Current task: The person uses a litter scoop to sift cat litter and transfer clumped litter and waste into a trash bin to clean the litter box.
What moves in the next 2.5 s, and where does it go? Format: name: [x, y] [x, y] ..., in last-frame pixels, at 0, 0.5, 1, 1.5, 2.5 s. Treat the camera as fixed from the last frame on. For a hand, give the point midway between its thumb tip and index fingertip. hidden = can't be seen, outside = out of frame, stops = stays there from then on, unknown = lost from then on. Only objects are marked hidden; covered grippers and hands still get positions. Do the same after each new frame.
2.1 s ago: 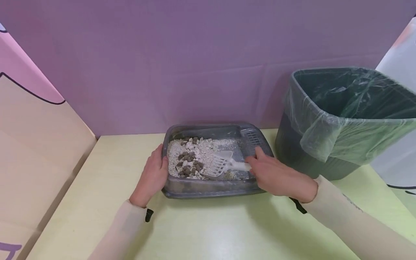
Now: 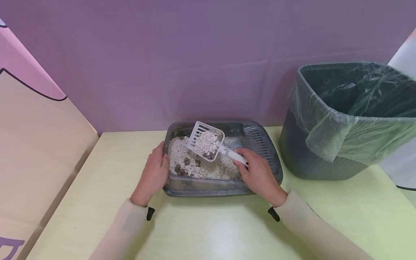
right hand: [241, 157] [242, 154] [246, 154] [249, 149] [252, 152]

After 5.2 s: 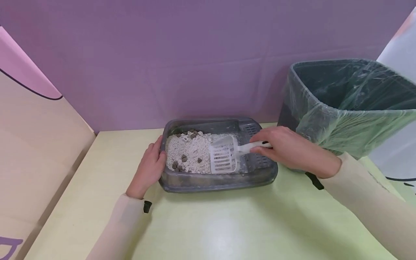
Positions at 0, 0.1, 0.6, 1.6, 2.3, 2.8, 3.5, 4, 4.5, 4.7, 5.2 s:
white slotted litter scoop: [229, 152] [226, 156] [226, 155] [193, 155] [203, 137] [204, 139] [208, 145] [216, 144] [209, 133] stops
right hand: [258, 148] [253, 151] [247, 147] [225, 161] [236, 151] [236, 151] [237, 151] [245, 144] stops

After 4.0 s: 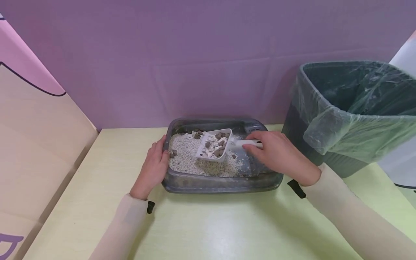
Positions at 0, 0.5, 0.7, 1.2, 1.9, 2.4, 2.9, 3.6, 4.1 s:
white slotted litter scoop: [221, 145] [214, 134] [214, 133] [215, 133] [216, 130] [221, 122] [245, 100] [321, 60] hidden
right hand: [250, 146] [252, 149] [251, 148] [253, 147] [254, 143] [264, 135] [294, 114] [363, 83] unknown

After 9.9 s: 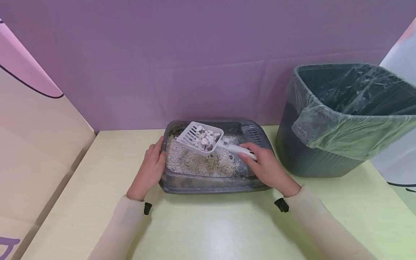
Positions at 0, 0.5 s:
white slotted litter scoop: [209, 141] [218, 135]

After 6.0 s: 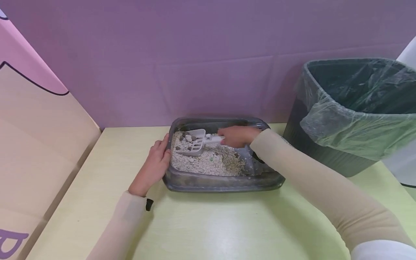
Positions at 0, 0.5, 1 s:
white slotted litter scoop: [196, 142] [202, 135] [217, 141]
right hand: [226, 139] [237, 141] [255, 149]

